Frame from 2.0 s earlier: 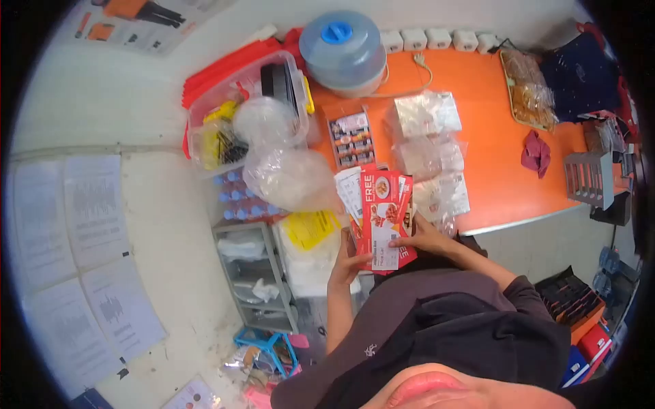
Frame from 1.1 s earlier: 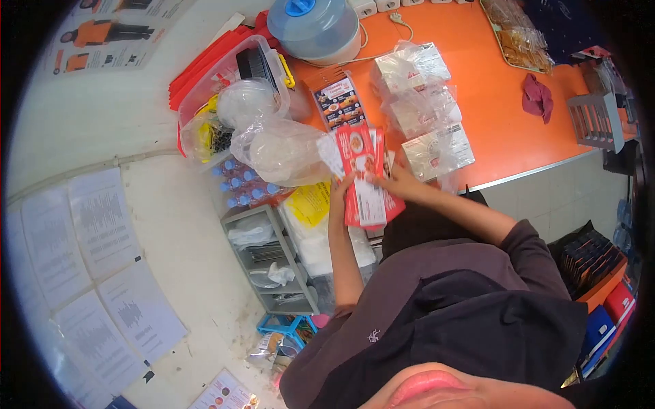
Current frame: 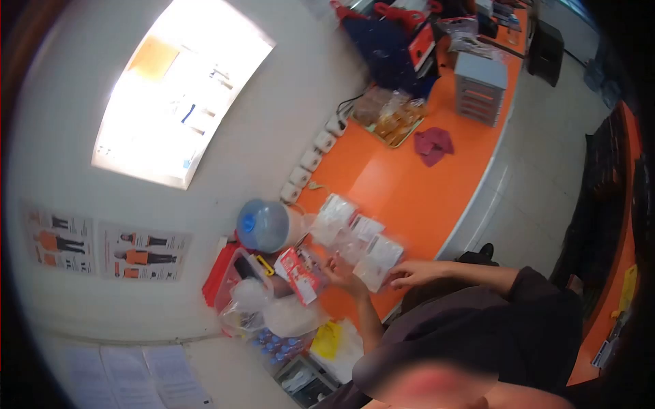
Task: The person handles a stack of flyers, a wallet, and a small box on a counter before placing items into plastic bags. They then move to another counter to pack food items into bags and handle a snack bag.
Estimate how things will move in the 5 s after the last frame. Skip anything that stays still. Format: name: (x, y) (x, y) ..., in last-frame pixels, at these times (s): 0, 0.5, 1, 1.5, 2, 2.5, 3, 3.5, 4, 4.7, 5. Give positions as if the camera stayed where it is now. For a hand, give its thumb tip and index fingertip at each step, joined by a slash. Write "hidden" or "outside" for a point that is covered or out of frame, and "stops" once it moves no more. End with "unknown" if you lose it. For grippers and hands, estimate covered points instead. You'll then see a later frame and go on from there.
gray mini drawer organizer: (480, 88) (480, 88) (487, 79) (470, 90) (456, 70) stops
clear zip bag with red seal: hidden (465, 27) (465, 27) (465, 27) (461, 22) (453, 13) (486, 46) (489, 50) stops
beige pouch of receipts: hidden (471, 54) (471, 54) (471, 54) (471, 54) (467, 52) (469, 78) (464, 75) stops
black notebook: hidden (424, 37) (424, 37) (424, 37) (424, 37) (424, 37) (424, 37) (424, 38) (495, 53) (494, 72) (494, 72)
slim dark wallet: hidden hidden hidden (405, 55) (405, 55) (405, 55) (405, 55) (404, 51) (407, 58) (491, 49) hidden
left hand: (335, 258)/(333, 256) (509, 156)/(507, 155) (525, 76)/(513, 60) (499, 75)/(492, 63) (495, 44)/(489, 42) (483, 45)/(476, 48) (486, 73)/(478, 71) (426, 39)/(417, 38) (428, 46)/(414, 51) (492, 54)/(482, 46) (464, 64)/(441, 69)
right hand: (394, 286)/(385, 286) (544, 218)/(537, 215) (572, 180)/(568, 178) (576, 105)/(572, 105) (470, 10)/(464, 1) (461, 1)/(459, 3) (488, 34)/(485, 37) (431, 27)/(432, 24) (502, 41)/(498, 39) (503, 40)/(502, 41) (471, 38)/(469, 40)

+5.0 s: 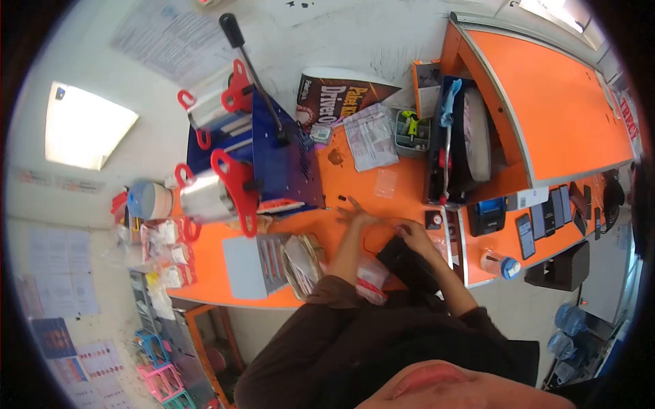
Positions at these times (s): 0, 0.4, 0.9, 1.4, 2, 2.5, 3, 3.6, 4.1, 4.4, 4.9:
small clear box with purple base: (320, 133) (320, 133) (320, 133) (320, 133) (320, 133) (320, 133) (320, 133) (320, 133) (324, 130) (329, 127) (370, 205)
right hand: (399, 228)/(395, 225) (312, 129)/(307, 123) (320, 127)/(318, 118) (412, 248)/(423, 249) (413, 249)/(413, 236) (342, 169)/(340, 149) (330, 144)/(323, 123) (329, 135)/(322, 119) (330, 141)/(328, 125) (337, 138)/(337, 117) (375, 219)/(380, 195)

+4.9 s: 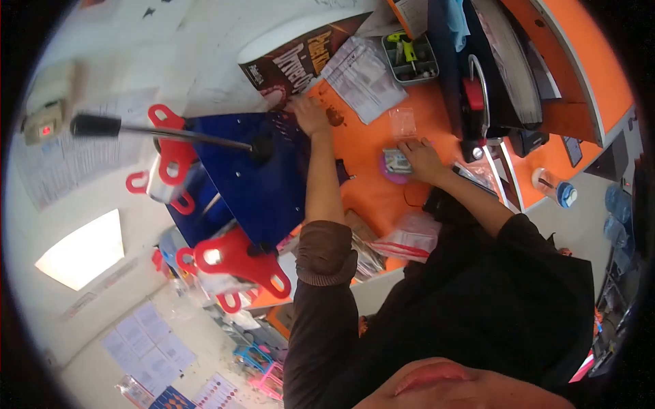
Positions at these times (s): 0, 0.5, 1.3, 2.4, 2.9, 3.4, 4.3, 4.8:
plastic sleeve of printed papers: (363, 79) (363, 79) (363, 79) (410, 164) (435, 201) (495, 213) (458, 202) (458, 202)
small clear box with purple base: (396, 163) (410, 196) stops
clear ruler: hidden hidden hidden hidden (354, 124) (373, 157) (378, 163) (378, 163)
small black cap: hidden hidden (388, 228) (388, 228) (388, 228) hidden hidden (373, 218)
left hand: (313, 106)/(305, 100) (353, 170)/(347, 160) (365, 208)/(364, 207) (355, 104)/(355, 85) (369, 146)/(369, 128) (400, 186)/(405, 174) (392, 220)/(398, 213) (379, 223)/(377, 215)
right hand: (407, 175)/(403, 147) (422, 207)/(403, 183) (447, 216)/(442, 204) (433, 179)/(431, 171) (459, 226)/(457, 218) (528, 239)/(524, 220) (441, 147)/(433, 130) (414, 72)/(415, 70)

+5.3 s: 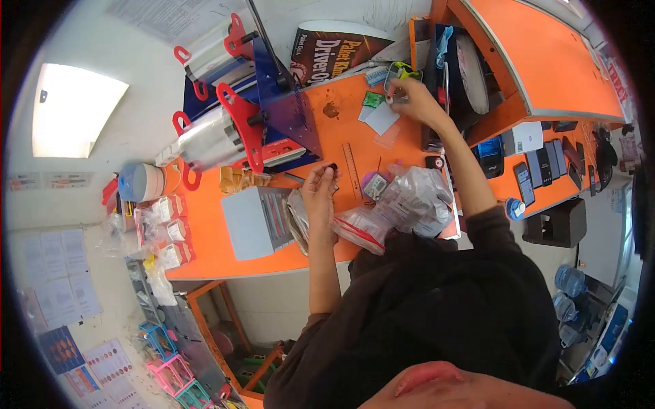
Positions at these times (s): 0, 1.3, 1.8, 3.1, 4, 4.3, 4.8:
small black cap: (332, 168) (377, 156) hidden hidden hidden hidden hidden
white paper slips: (379, 117) (379, 117) (383, 117) (288, 229) (304, 219) hidden hidden
green sachet: (374, 99) (374, 99) (374, 99) (385, 127) (420, 164) (437, 158) (403, 160)
left hand: (330, 170)/(330, 163) (370, 154)/(373, 145) (381, 121)/(360, 109) (293, 237)/(287, 239) (322, 224)/(312, 218) (317, 214)/(309, 211) (309, 203)/(305, 193)
right hand: (395, 97)/(397, 96) (383, 166)/(381, 163) (407, 88)/(409, 80) (385, 134)/(384, 122) (429, 173)/(425, 164) (444, 167)/(447, 157) (408, 144)/(406, 137)

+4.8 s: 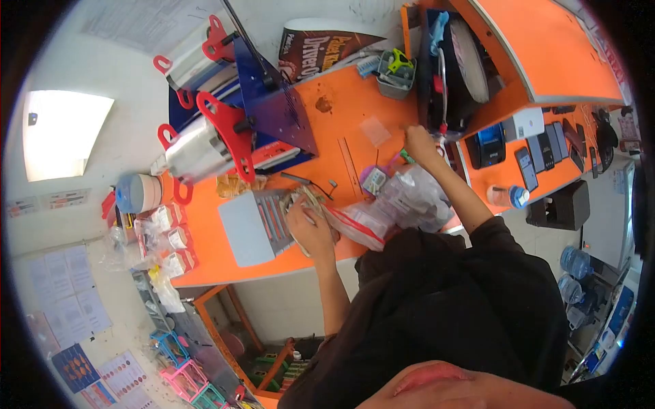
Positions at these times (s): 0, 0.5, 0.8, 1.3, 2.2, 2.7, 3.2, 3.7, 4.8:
gray stationery caddy with green tool: (396, 75) (397, 82) (400, 98) (394, 98) stops
blue blister strip: (367, 65) (368, 63) (379, 68) (356, 126) stops
orange and white product box: (408, 29) (408, 29) (408, 29) (404, 43) (403, 180) (382, 198) stops
food promo flyer: hidden hidden hidden (383, 48) (344, 133) (334, 215) (321, 200) (319, 227) (430, 140)
orange-yellow leaflet: hidden hidden hidden hidden hidden (389, 37) (387, 38) (392, 18) (476, 131)
left hand: (306, 207)/(301, 196) (369, 78)/(364, 65) (373, 83)/(368, 64) (381, 64)/(374, 56) (325, 144)/(329, 142) (313, 189)/(325, 172) (305, 182)/(318, 167) (307, 186)/(317, 169) (482, 118)/(479, 106)
right hand: (405, 136)/(403, 128) (401, 106)/(404, 91) (404, 124)/(404, 107) (396, 53)/(400, 54) (417, 183)/(413, 178) (388, 39)/(409, 24) (400, 35)/(401, 28) (409, 41)/(411, 25) (466, 137)/(483, 124)

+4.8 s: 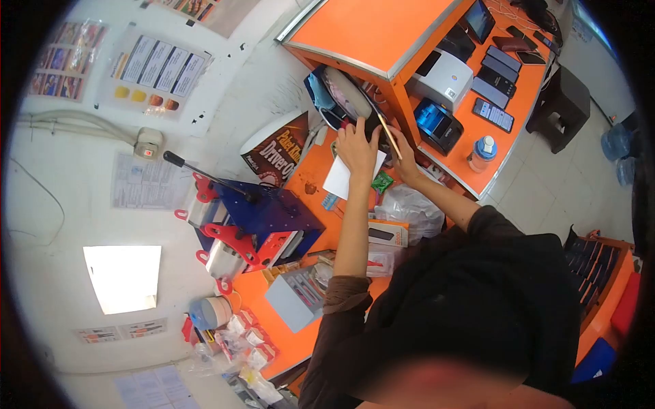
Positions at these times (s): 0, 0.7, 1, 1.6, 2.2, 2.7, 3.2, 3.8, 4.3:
food promo flyer: (348, 175) (345, 172) (353, 168) (342, 173) (352, 212) (380, 144) (362, 132) (355, 137) (370, 142)
orange-yellow leaflet: (389, 136) (371, 143) (381, 140) (372, 95) hidden hidden hidden hidden hidden
small white card: (320, 136) (320, 136) (320, 136) (320, 136) (320, 136) (320, 136) (329, 138) (296, 152) hidden
left hand: (375, 127)/(363, 123) (356, 134)/(349, 141) (368, 131)/(362, 136) (358, 165)/(351, 159) (341, 205)/(326, 181) (323, 142)/(315, 143) (330, 149)/(322, 143) (303, 159)/(304, 155) (343, 181)/(335, 177)
right hand: (387, 147)/(389, 127) (378, 152)/(380, 131) (385, 142)/(387, 125) (381, 123)/(382, 121) (367, 200)/(360, 196) (385, 154)/(382, 149) (369, 144)/(367, 139) (357, 141)/(355, 134) (373, 143)/(372, 136)

